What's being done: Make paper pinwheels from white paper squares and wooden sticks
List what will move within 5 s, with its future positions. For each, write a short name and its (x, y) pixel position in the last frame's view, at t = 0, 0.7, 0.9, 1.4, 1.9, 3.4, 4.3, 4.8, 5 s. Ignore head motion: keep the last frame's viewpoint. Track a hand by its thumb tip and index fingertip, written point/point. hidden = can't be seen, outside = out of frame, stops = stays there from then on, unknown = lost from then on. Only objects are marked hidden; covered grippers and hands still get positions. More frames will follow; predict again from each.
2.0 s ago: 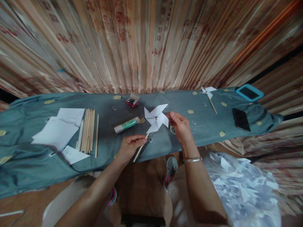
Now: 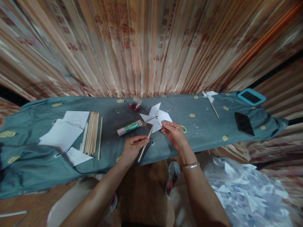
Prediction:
white paper pinwheel on a wooden stick: (155, 121) (156, 122) (161, 125) (159, 123) (157, 122) (153, 119) (158, 122) stops
right hand: (161, 122)/(162, 125) (176, 115)/(171, 119) (174, 115)/(171, 119) (170, 119)/(169, 122) (167, 120)/(167, 124) (167, 122)/(165, 130) (169, 119)/(169, 122) (165, 120)/(166, 124) (164, 120)/(166, 125)

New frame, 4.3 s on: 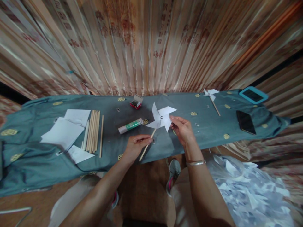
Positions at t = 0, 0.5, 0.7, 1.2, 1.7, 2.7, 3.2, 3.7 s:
white paper pinwheel on a wooden stick: (160, 120) (158, 119) (158, 120) (157, 118) (147, 111) (193, 94) hidden hidden
left hand: (154, 140)/(152, 138) (153, 139)/(151, 137) (154, 138)/(151, 136) (153, 138)/(150, 136) (148, 130)/(146, 129) (147, 134)/(146, 131) (150, 143)/(149, 141) (151, 143)/(150, 142)
right hand: (170, 117)/(170, 120) (166, 118)/(168, 123) (166, 119)/(167, 123) (164, 120)/(164, 122) (144, 139)/(146, 142) (191, 112)/(194, 115) unknown

